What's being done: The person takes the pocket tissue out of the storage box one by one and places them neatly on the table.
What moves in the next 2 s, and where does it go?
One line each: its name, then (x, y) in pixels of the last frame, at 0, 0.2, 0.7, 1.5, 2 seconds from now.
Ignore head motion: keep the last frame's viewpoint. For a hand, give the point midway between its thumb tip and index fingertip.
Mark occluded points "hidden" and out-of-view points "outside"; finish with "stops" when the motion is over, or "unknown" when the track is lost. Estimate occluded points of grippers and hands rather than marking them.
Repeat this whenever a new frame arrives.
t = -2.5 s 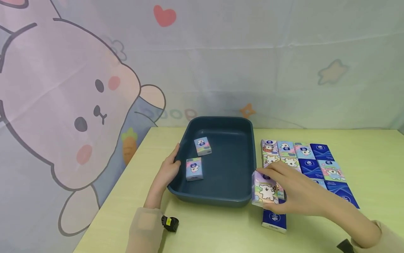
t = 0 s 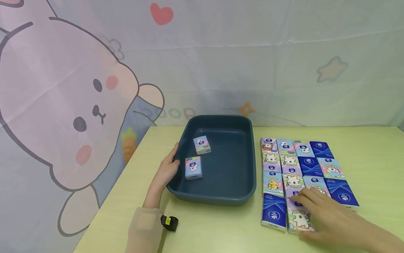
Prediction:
right hand: (283, 211) (283, 211) (285, 195) (250, 164) (227, 155)

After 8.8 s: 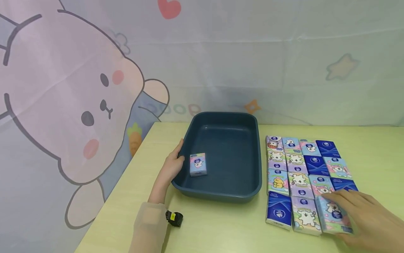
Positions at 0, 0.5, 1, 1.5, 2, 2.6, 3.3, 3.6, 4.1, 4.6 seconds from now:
light blue and pink tissue pack: (333, 214) (332, 217) (331, 217) (331, 217) (333, 224) stops
right hand: (316, 210) (314, 213) (314, 214) (315, 215) (306, 209) (277, 186) (240, 159) (224, 157) (203, 152) (196, 158)

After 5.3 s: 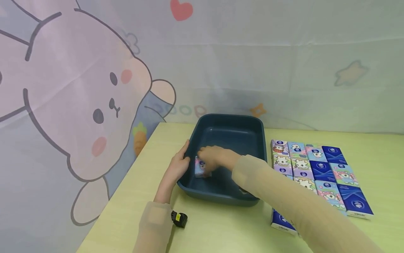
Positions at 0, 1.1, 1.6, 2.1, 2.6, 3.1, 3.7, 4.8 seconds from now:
light blue and pink tissue pack: (203, 167) (227, 167) (254, 165) (282, 178) (319, 200) (344, 214) (366, 228) hidden
right hand: (201, 165) (221, 163) (246, 162) (271, 173) (304, 194) (328, 207) (345, 219) unknown

